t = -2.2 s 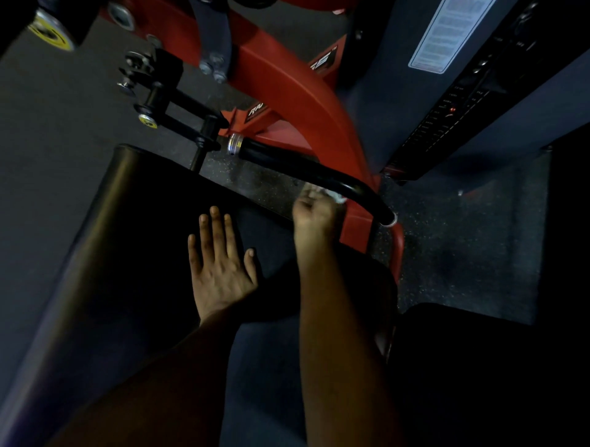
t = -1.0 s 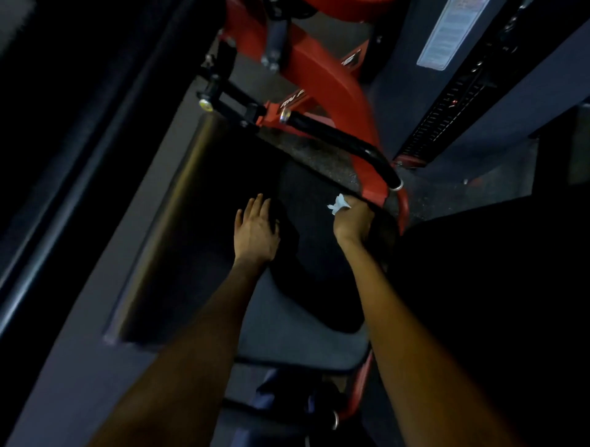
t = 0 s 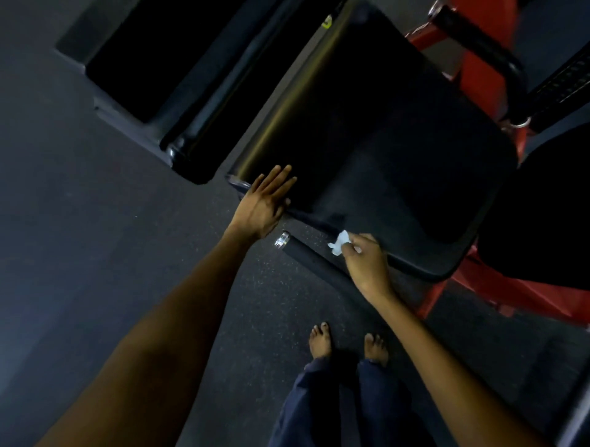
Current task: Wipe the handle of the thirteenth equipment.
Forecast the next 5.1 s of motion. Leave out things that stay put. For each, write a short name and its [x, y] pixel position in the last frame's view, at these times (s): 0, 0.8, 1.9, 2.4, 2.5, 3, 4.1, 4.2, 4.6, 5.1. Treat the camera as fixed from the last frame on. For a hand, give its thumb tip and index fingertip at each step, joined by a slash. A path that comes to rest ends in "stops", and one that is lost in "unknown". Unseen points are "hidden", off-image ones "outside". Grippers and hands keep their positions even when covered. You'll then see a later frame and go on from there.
small crumpled white wipe: [341, 243] [286, 257] [339, 266] [336, 281] [319, 280] [336, 290] [353, 275] [354, 274] [366, 282] [380, 290]
left hand: [289, 199]/[291, 177] [293, 203]/[291, 176] [313, 261]/[311, 235] [315, 261]/[309, 242] [315, 262]/[311, 241] [315, 260]/[311, 239] [320, 262]/[310, 237] [321, 263]/[310, 238] [332, 269]/[326, 246] [334, 274]/[330, 255]
right hand: [346, 242]/[340, 232] [304, 267]/[295, 263] [347, 264]/[339, 258] [343, 280]/[333, 275] [329, 281]/[321, 276] [355, 301]/[343, 290] [368, 280]/[361, 296] [346, 262]/[343, 281] [370, 279]/[364, 286] [379, 283]/[370, 289]

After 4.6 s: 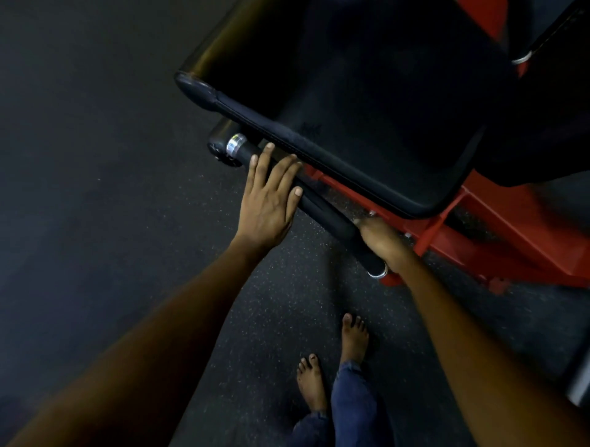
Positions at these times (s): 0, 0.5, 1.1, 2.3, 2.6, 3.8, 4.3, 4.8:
small crumpled white wipe: [341, 212] [358, 227] [326, 222] [351, 230] [346, 244] hidden hidden [354, 249]
left hand: [296, 180]/[292, 158] [298, 186]/[296, 170] [299, 186]/[301, 169] [298, 187]/[300, 166] [300, 187]/[296, 167] unknown
right hand: [346, 210]/[339, 223] [356, 218]/[345, 228] [330, 237]/[320, 224] [360, 240]/[348, 225] [361, 261]/[351, 251] unknown

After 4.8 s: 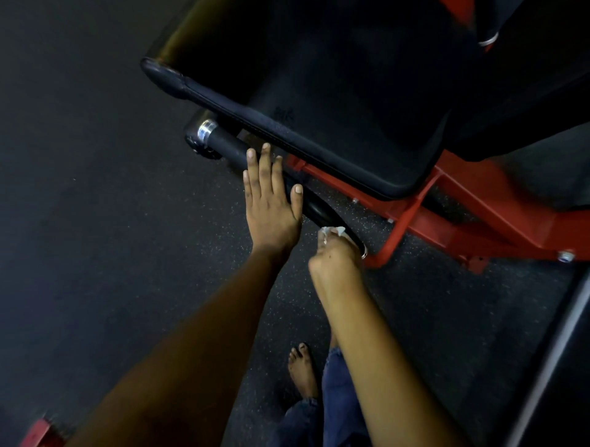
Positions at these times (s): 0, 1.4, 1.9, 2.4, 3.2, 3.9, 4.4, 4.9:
small crumpled white wipe: [333, 232] [261, 106] [242, 111] [267, 98] [327, 173] [338, 202] [344, 220] [332, 221]
left hand: [295, 181]/[275, 159] [259, 156]/[228, 132] stops
right hand: [348, 243]/[344, 237] [275, 119]/[274, 128] [254, 121]/[254, 125] [284, 107]/[275, 115] [326, 183]/[311, 174] [320, 204]/[305, 204] [352, 224]/[344, 221] [334, 233]/[332, 216]

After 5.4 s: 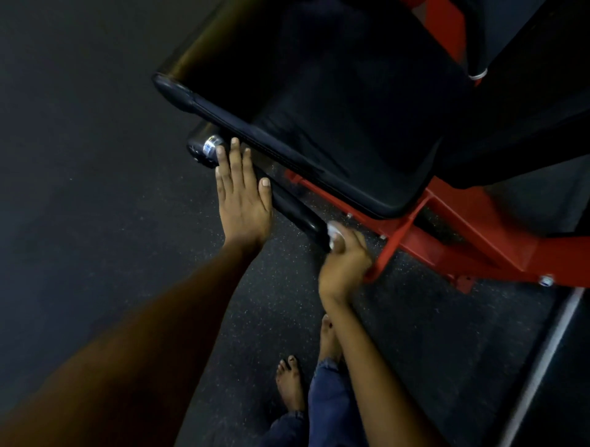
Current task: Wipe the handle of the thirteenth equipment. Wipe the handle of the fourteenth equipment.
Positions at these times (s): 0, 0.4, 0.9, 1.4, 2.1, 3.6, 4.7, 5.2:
small crumpled white wipe: [333, 234] [310, 215] [295, 217] [301, 192] [350, 240] hidden hidden hidden
left hand: [260, 176]/[242, 148] [245, 170]/[236, 143] [249, 165]/[236, 144] [267, 177]/[253, 151] [265, 175]/[248, 151] unknown
right hand: [324, 227]/[321, 213] [314, 220]/[305, 206] [300, 218]/[290, 210] [292, 190]/[284, 185] [348, 243]/[340, 241] unknown

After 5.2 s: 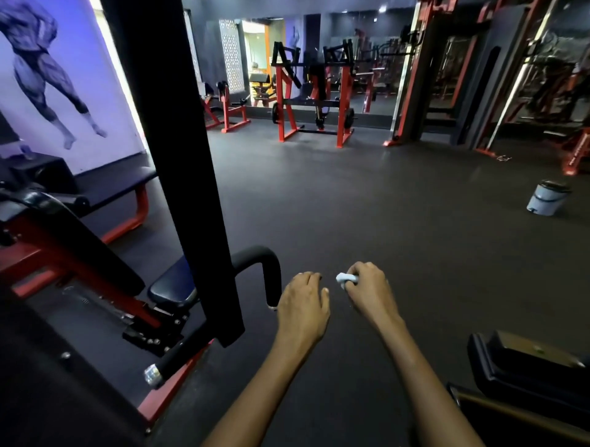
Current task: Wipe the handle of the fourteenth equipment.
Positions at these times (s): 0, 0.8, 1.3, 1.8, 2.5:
small crumpled white wipe: [347, 278] [301, 220] [258, 207] [225, 232] [237, 236]
left hand: [325, 284]/[320, 274] [295, 226]/[286, 223] [250, 214]/[240, 214] [248, 246]/[239, 249] [240, 207]/[222, 182]
right hand: [346, 276]/[350, 277] [299, 217]/[305, 219] [257, 205]/[260, 206] [224, 236]/[229, 234] [237, 235]/[233, 234]

